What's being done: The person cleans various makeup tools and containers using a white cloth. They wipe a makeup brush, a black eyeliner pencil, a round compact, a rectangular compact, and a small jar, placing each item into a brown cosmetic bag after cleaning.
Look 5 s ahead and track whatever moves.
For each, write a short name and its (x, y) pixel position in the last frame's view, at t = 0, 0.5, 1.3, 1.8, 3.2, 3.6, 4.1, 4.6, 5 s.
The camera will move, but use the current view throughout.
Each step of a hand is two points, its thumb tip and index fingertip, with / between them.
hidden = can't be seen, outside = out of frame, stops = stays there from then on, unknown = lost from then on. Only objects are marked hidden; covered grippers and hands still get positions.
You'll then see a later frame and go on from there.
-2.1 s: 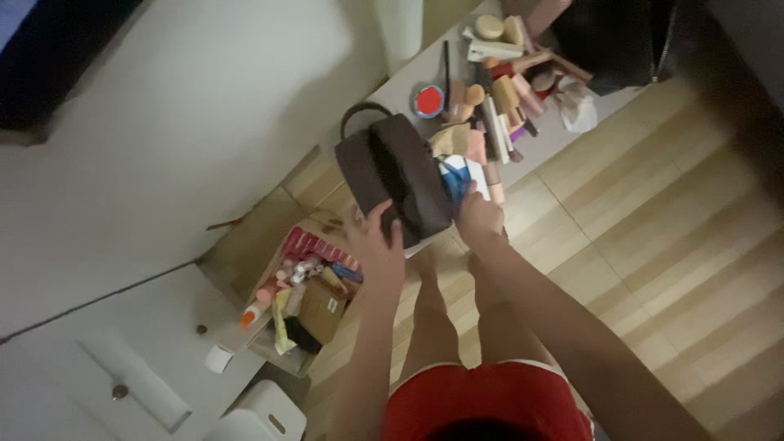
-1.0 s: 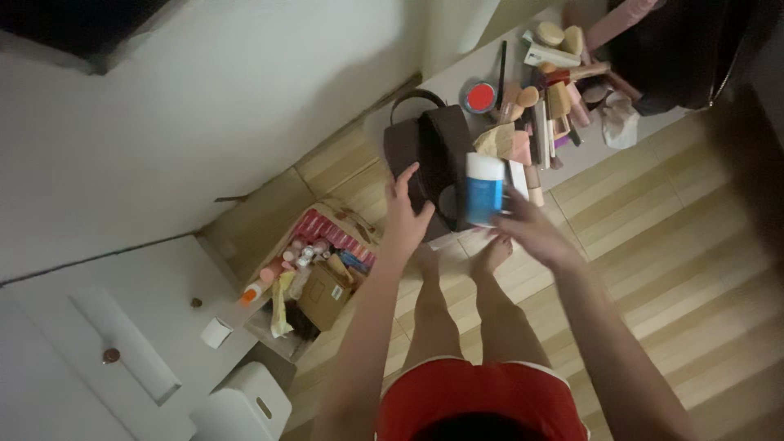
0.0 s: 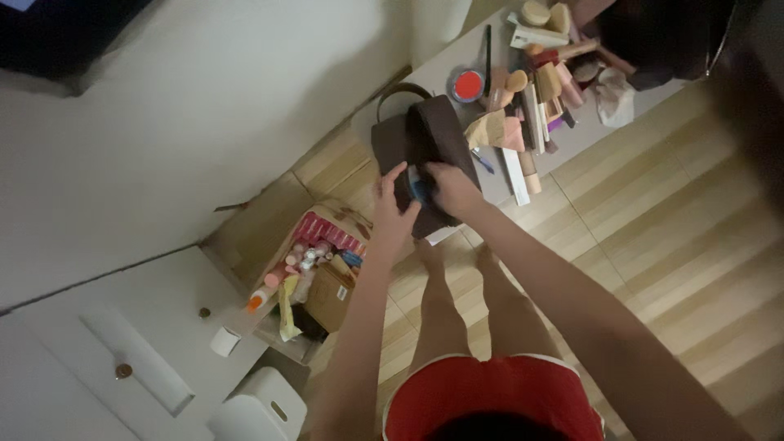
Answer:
blue bottle with white cap: (416, 185) (421, 196) (428, 199) (424, 196) (429, 191) stops
beige foundation bottle with metallic cap: (549, 86) (549, 86) (549, 86) (549, 86) (549, 86) (550, 89) (585, 85) (563, 157) (561, 171)
left hand: (418, 201)/(404, 164) (418, 203)/(405, 165) (419, 202)/(406, 162) (419, 201)/(406, 163) (426, 194)/(406, 159) (429, 191)/(418, 161) (413, 193)/(404, 166) (513, 169)/(513, 144) (543, 205)/(528, 170)
right hand: (439, 187)/(427, 172) (429, 186)/(419, 176) (422, 188)/(415, 179) (428, 183)/(424, 179) (589, 108)/(596, 97) (540, 119)/(564, 104) (593, 109)/(607, 92) (585, 172)/(593, 157) (584, 179)/(583, 156)

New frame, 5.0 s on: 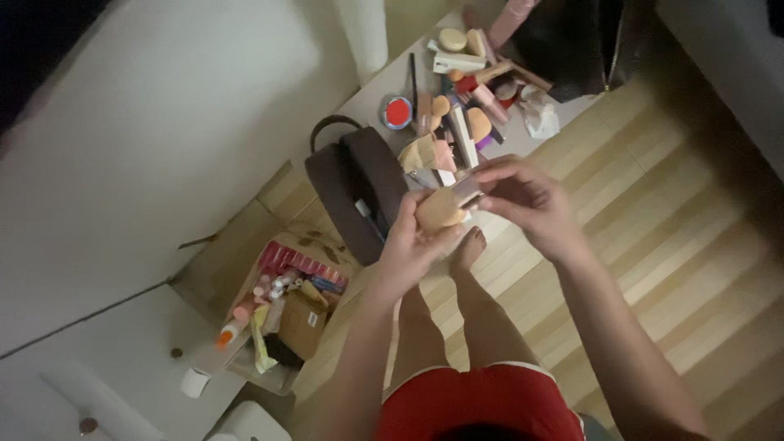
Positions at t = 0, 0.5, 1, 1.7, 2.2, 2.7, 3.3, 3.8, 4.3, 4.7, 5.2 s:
beige foundation bottle with metallic cap: (447, 203) (464, 201) (529, 223) (483, 247) (459, 261) (448, 272) (452, 272) (427, 236) (450, 252) (466, 270) (461, 239)
stained white wipe: (539, 114) (530, 115) (560, 223) (489, 263) (515, 269) (483, 267) (484, 271) (429, 288) (472, 244) (518, 250) (491, 247)
left hand: (455, 230)/(440, 197) (477, 223)/(467, 186) (487, 200)/(509, 189) (457, 224)/(481, 198) (428, 230)/(459, 223) (451, 257)/(434, 224) (458, 261)/(431, 229) (433, 237)/(418, 211) (461, 254)/(452, 223) (434, 242)/(445, 226) (453, 244)/(437, 218)
right hand: (486, 202)/(481, 180) (531, 116)/(548, 111) (533, 228)/(536, 204) (499, 271)/(503, 251) (525, 235)/(504, 228) (493, 248)/(481, 231) (489, 249)/(463, 249) (437, 278)/(426, 232) (473, 247)/(462, 211) (530, 223)/(496, 192) (474, 259)/(456, 241)

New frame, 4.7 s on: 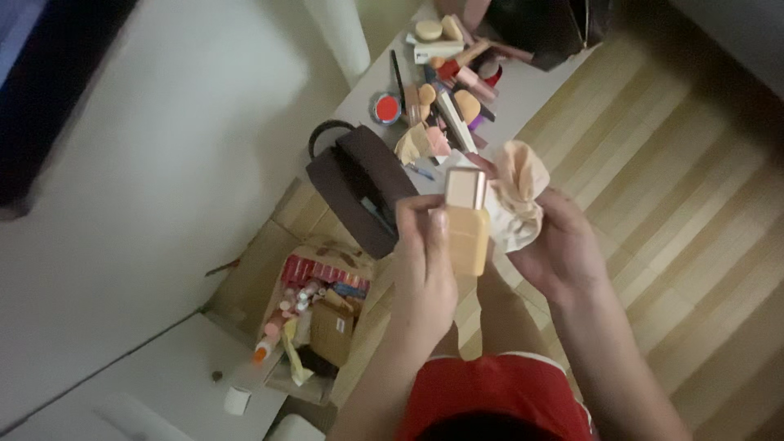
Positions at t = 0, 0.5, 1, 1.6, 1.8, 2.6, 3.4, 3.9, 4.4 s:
beige foundation bottle with metallic cap: (466, 223) (458, 200) (474, 233) (417, 197) (403, 212) (369, 213) (394, 220) (392, 210) hidden
stained white wipe: (513, 196) (486, 200) (515, 191) (506, 163) (527, 126) (511, 93) stops
beige cloth: (413, 143) (413, 143) (413, 143) (413, 143) (413, 143) (394, 150) (439, 202) (460, 196) (411, 216)
left hand: (437, 212)/(447, 199) (457, 214)/(440, 195) (426, 210)/(487, 242) (441, 209)/(421, 192) (413, 210)/(411, 200) (346, 211)/(379, 189) (374, 209)/(416, 206) (374, 200)/(412, 199) (440, 218)/(423, 195)
right hand: (531, 185)/(494, 162) (482, 232)/(463, 217) (525, 176)/(490, 148) (536, 156)/(531, 140) (555, 107)/(555, 103) (403, 158)/(404, 142) (457, 179)/(461, 173) (462, 204)/(462, 179) (421, 282)/(416, 194)

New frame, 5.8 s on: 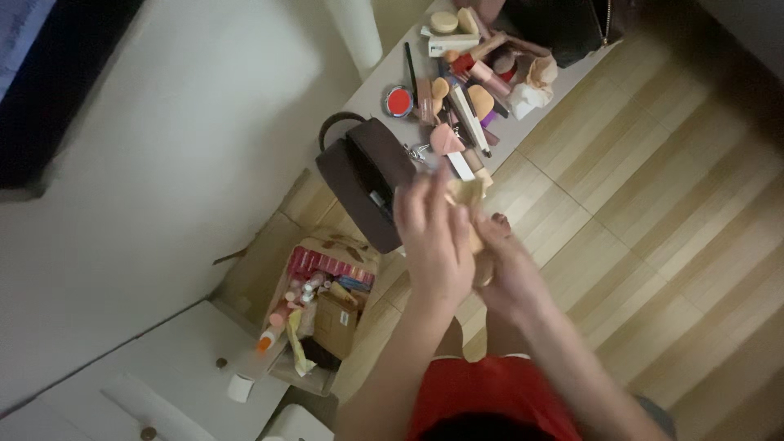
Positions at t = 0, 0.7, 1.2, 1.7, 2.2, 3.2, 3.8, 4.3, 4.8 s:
beige foundation bottle with metallic cap: hidden hidden hidden hidden hidden hidden hidden (420, 199) (440, 219)
beige cloth: (469, 214) (487, 242) (481, 209) (476, 223) (476, 204) (452, 213) (439, 220) (457, 231) (463, 225)
left hand: (464, 211)/(447, 168) (513, 249)/(497, 189) (463, 201)/(449, 171) (446, 202)/(441, 175) (487, 231)/(460, 184) (417, 226)/(432, 184) (415, 206)/(430, 185) (390, 193)/(433, 171) (411, 190)/(445, 178)
right hand: (485, 214)/(460, 214) (498, 218)/(477, 215) (492, 226)/(469, 223) (498, 240)/(471, 230) (493, 217)/(470, 207) (413, 277)/(425, 202) (416, 289)/(423, 211) (436, 302)/(437, 228) (466, 227)/(455, 202)

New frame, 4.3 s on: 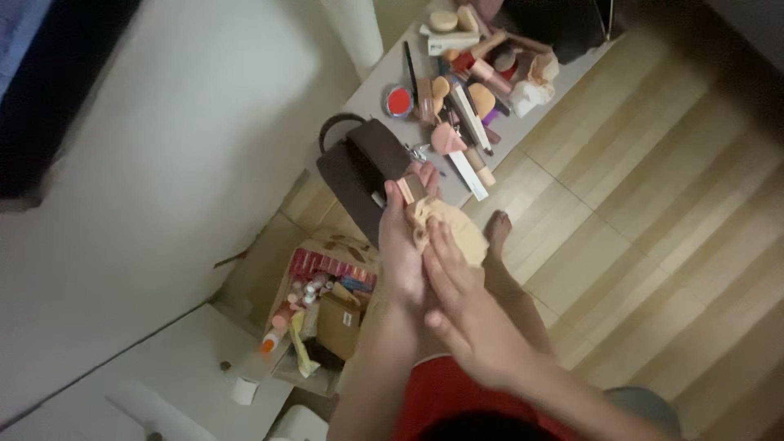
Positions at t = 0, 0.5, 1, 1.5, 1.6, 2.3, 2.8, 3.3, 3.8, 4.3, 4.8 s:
beige foundation bottle with metallic cap: (415, 200) (436, 219) (436, 203) (415, 200) (417, 200) (350, 192) (359, 186) (379, 197) hidden hidden hidden
beige cloth: (451, 233) (459, 226) (474, 277) (467, 242) (466, 225) (435, 228) (437, 241) (436, 244) (440, 247) stops
left hand: (385, 194)/(429, 171) (406, 190)/(440, 177) (397, 168)/(442, 154) (374, 167)/(420, 143) (389, 174)/(416, 151) (338, 193)/(336, 186) (357, 183)/(350, 178) (368, 184)/(363, 186) (363, 186)/(359, 186) (365, 194)/(364, 199) (349, 188)/(362, 158)
right hand: (433, 304)/(433, 229) (462, 227)/(451, 202) (494, 240)/(481, 238) (488, 223)/(476, 218) (484, 209)/(472, 202) (430, 217)/(425, 204) (432, 219)/(417, 199) (427, 221)/(411, 198) (430, 234)/(410, 201) stops

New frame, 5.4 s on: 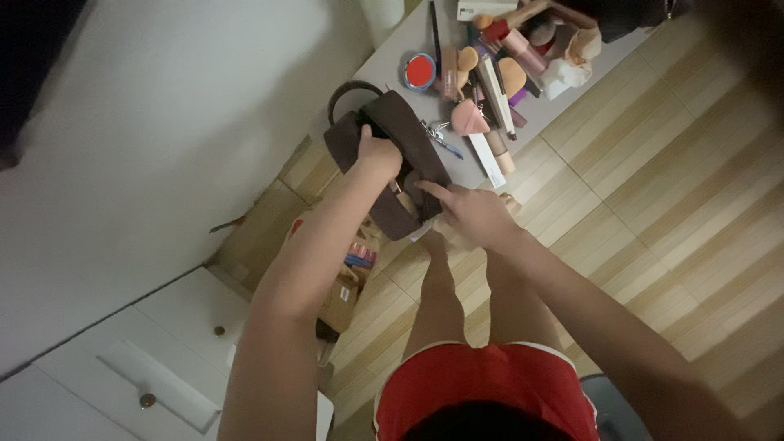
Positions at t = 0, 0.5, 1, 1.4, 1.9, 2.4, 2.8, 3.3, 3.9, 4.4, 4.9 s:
stained white wipe: (571, 64) (571, 64) (571, 64) (571, 64) (571, 64) (571, 64) (571, 64) (571, 64) (571, 64) (571, 62) (517, 152)
beige cloth: (456, 233) (458, 225) (558, 177) (575, 181) (530, 183) (504, 166) (522, 167) (514, 165) (495, 74) (486, 53) (486, 53)
round peach compact with loop: hidden hidden hidden hidden (458, 65) (466, 79) (454, 106) (461, 96) (510, 143) (492, 150) (490, 123)
brown cosmetic bag: (387, 163) (389, 160) (412, 145) stops
left hand: (387, 177)/(382, 168) (392, 164)/(387, 164) (471, 77)/(468, 64) (475, 91)/(463, 92) (474, 94)/(462, 96) (474, 89)/(462, 97) (450, 88)/(437, 86) (466, 115)/(454, 78) (452, 151)/(522, 107) (430, 153)/(501, 98) (455, 103)/(500, 82)
right hand: (446, 215)/(421, 181) (450, 204)/(432, 177) (542, 171)/(533, 179) (542, 181)/(532, 184) (501, 178)/(495, 182) (481, 165)/(470, 168) (479, 149)/(486, 140) (497, 152)/(491, 153) (495, 116)/(496, 103) (558, 90)/(573, 63) (545, 150)/(556, 123)

